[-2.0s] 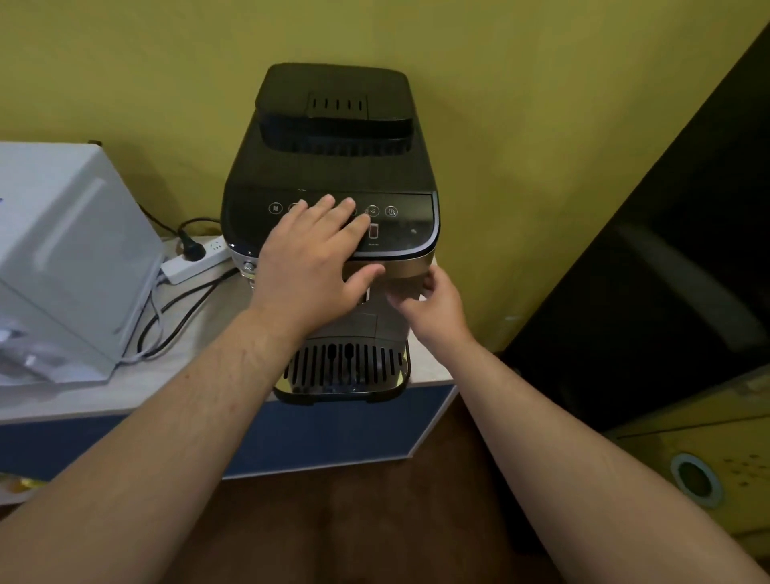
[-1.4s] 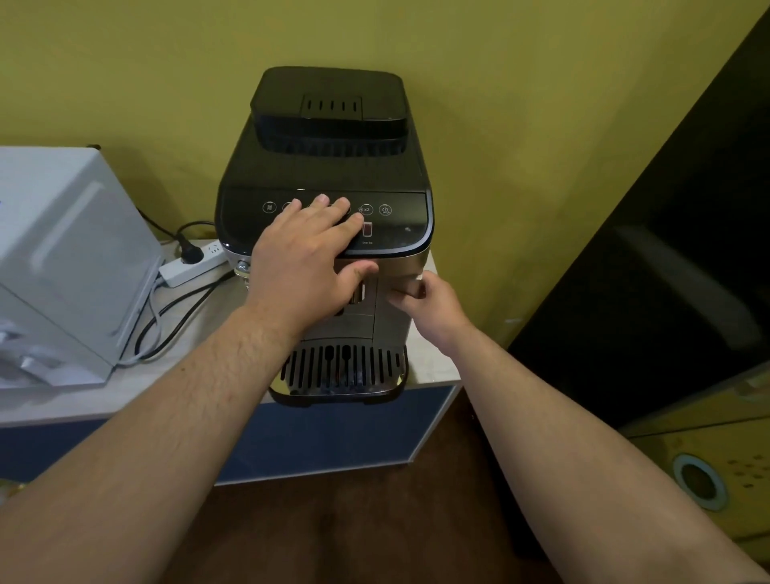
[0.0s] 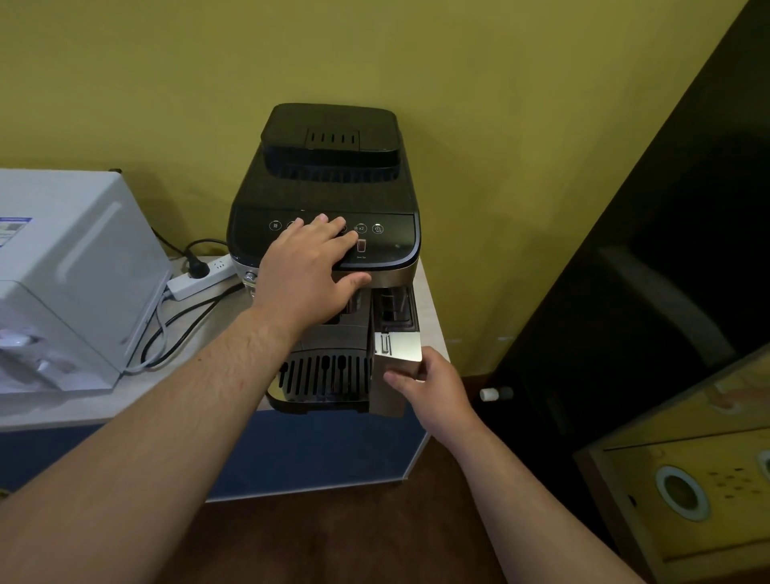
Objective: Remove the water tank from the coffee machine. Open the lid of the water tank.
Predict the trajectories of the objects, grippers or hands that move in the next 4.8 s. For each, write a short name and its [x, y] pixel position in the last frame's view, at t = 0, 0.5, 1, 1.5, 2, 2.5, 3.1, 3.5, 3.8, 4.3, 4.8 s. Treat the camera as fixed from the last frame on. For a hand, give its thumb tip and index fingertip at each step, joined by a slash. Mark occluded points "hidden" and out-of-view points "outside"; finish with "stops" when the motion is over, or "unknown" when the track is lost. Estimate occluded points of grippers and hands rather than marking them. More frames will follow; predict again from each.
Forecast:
clear plastic water tank with silver end: [393, 346] [395, 362] [394, 369] [410, 390] [424, 404] [451, 425] [518, 541] outside [536, 555] [514, 546] [500, 525]
clear flat water tank lid: [395, 308] [396, 322] [395, 326] [408, 347] [418, 361] [447, 391] [500, 473] [535, 501] [506, 497] [491, 499] [475, 485]
left hand: [367, 275]/[349, 229] [351, 310]/[341, 286] [371, 369]/[372, 351] [388, 411]/[394, 380] [407, 443]/[403, 409] [444, 491]/[439, 458] [427, 447]/[378, 366] [426, 526]/[438, 431] [412, 574]/[403, 459] [430, 568]/[415, 476] [428, 551]/[405, 469]
right hand: [384, 372]/[393, 354] [389, 401]/[395, 378] [409, 356]/[401, 374] [417, 398]/[416, 411] [440, 432]/[432, 442] [484, 478]/[474, 484] outside/[584, 555] outside/[637, 542] [695, 561]/[628, 513] [576, 465]/[574, 477] [531, 486]/[575, 489]

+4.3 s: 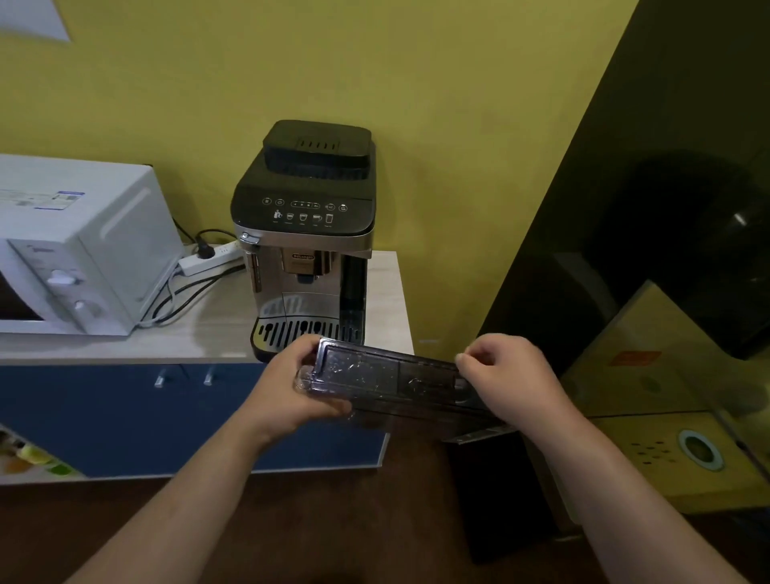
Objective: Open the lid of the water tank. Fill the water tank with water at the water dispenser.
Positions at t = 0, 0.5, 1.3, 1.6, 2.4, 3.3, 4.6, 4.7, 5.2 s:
clear plastic water tank with silver end: [403, 396] [401, 394] [404, 389] [401, 387] [378, 383] [348, 380] [383, 377] [407, 392] outside
clear flat water tank lid: [395, 374] [389, 373] [377, 357] [373, 333] [425, 298] [383, 315] stops
left hand: [349, 416]/[344, 357] [352, 414]/[341, 360] [351, 400]/[345, 350] [357, 395]/[339, 339] [322, 392]/[316, 348] [308, 382]/[308, 350] [323, 370]/[333, 346] [340, 381]/[352, 349] [627, 570]/[580, 455]
right hand: [454, 354]/[455, 365] [428, 375]/[457, 376] [421, 343]/[417, 343] [431, 326]/[430, 336] [436, 315]/[443, 327] [393, 326]/[395, 334] [496, 377]/[498, 373] [531, 392]/[529, 386] outside

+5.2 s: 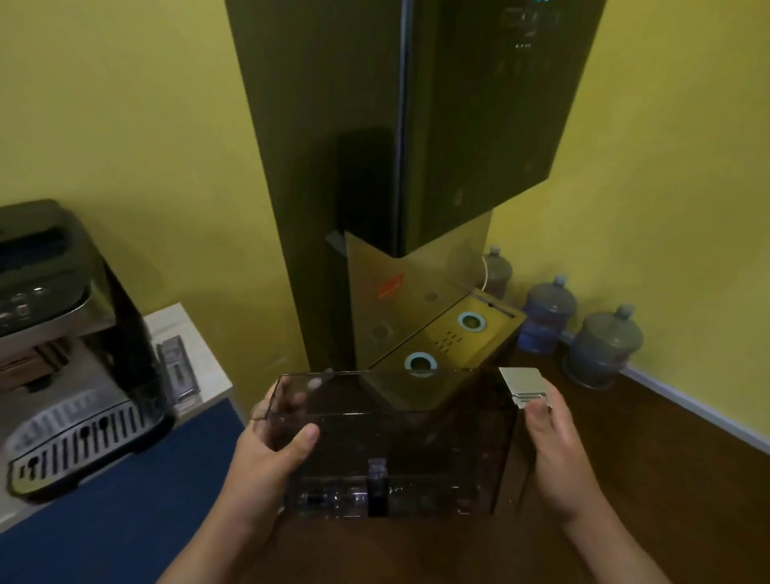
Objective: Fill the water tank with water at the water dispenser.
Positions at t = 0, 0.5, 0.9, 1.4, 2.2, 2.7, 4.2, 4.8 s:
clear plastic water tank with silver end: [395, 443] [607, 414] [650, 320] [662, 287] [542, 256] [526, 240] [512, 234] [505, 237]
left hand: [337, 430]/[302, 379] [561, 388]/[499, 343] [638, 309]/[564, 292] [640, 286]/[579, 272] [528, 261]/[513, 248] [512, 246]/[503, 235] [492, 239]/[481, 228] [488, 245]/[477, 232]
right hand: [542, 392]/[523, 363] [733, 363]/[689, 345] [739, 260]/[688, 267] [731, 223]/[667, 235] [569, 220]/[556, 222] [548, 199]/[537, 211] [541, 161]/[553, 183] [533, 203]/[526, 215]

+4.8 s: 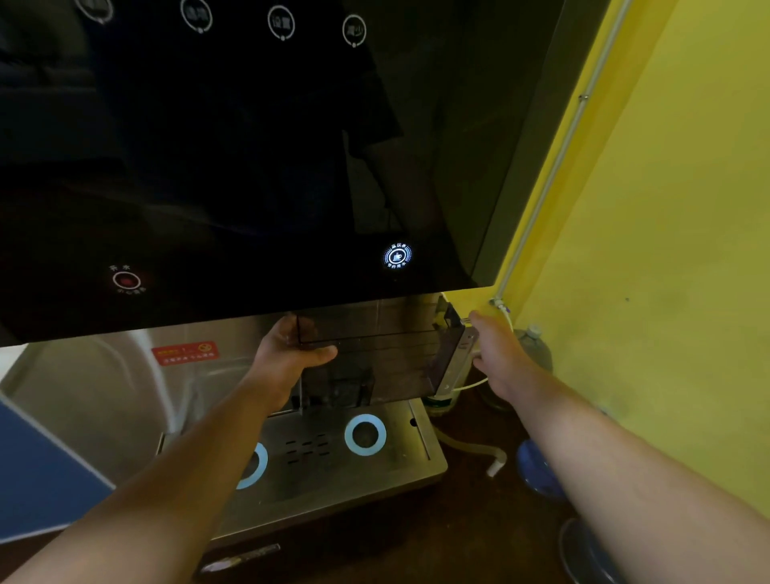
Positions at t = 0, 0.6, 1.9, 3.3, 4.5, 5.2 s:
clear plastic water tank with silver end: [383, 353] [379, 355] [379, 355] [379, 360] [375, 373] [374, 368]
left hand: [332, 356]/[320, 329] [331, 354]/[329, 331] [329, 364]/[321, 338] [321, 376]/[315, 351] [320, 384]/[316, 360] [332, 363]/[315, 341]
right hand: [472, 314]/[464, 327] [463, 322]/[456, 323] [459, 324]/[452, 331] [438, 351]/[452, 319] [437, 365]/[444, 321] [438, 366]/[446, 323]

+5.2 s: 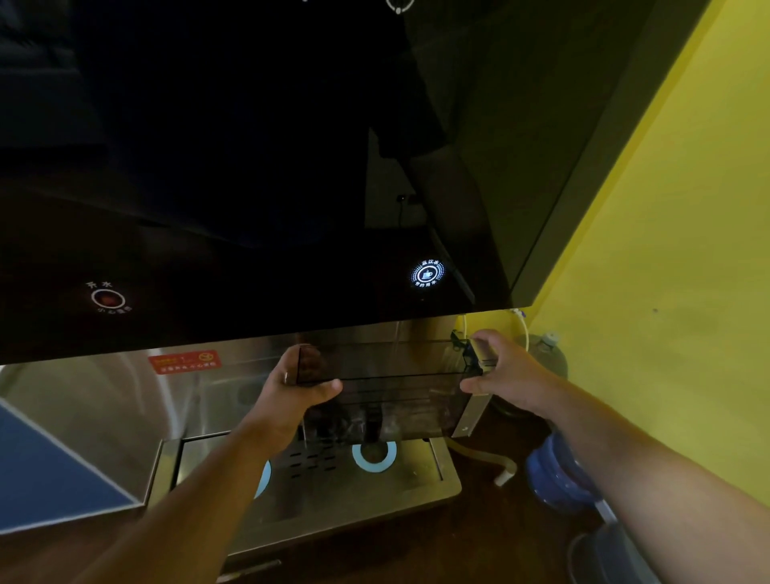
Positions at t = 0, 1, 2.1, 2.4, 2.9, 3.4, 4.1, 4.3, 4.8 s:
clear plastic water tank with silver end: [390, 389] [394, 396] [385, 422] [384, 423] [385, 425] [387, 423] stops
left hand: [343, 384]/[326, 357] [341, 397]/[334, 357] [337, 425]/[333, 398] [337, 426]/[332, 400] [339, 427]/[331, 402] [340, 426]/[332, 401] [338, 422]/[333, 399] [336, 429]/[332, 398] [329, 432]/[329, 402]
right hand: [460, 388]/[469, 338] [462, 397]/[472, 351] [441, 424]/[452, 382] [440, 425]/[455, 377] [442, 302]/[432, 348] [429, 272]/[447, 314] [480, 357]/[490, 395] [484, 406]/[484, 385] [454, 432]/[461, 385]

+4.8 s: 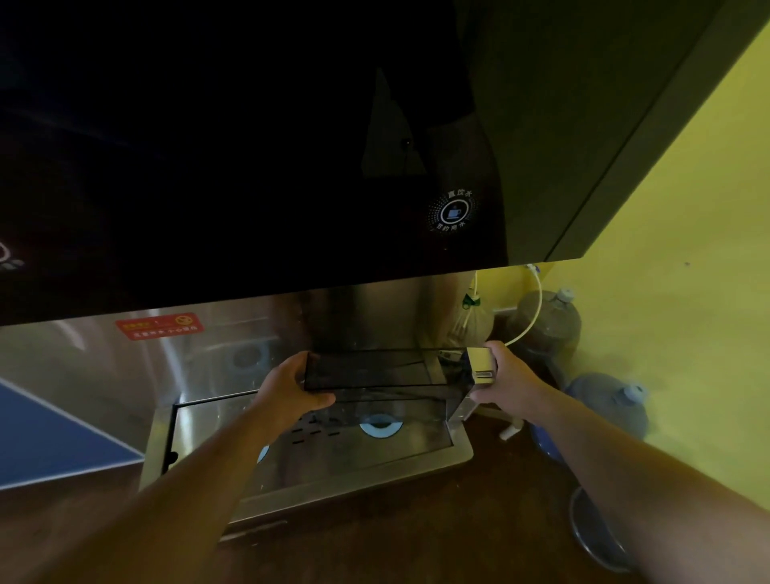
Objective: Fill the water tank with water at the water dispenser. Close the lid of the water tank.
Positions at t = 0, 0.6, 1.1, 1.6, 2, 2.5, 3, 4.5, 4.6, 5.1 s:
clear plastic water tank with silver end: [392, 385] [364, 441] outside outside outside outside outside outside outside outside
left hand: [331, 401]/[330, 369] [268, 461]/[270, 408] outside unknown
right hand: [469, 400]/[476, 349] [479, 446]/[475, 376] outside/[355, 497] outside outside outside outside unknown

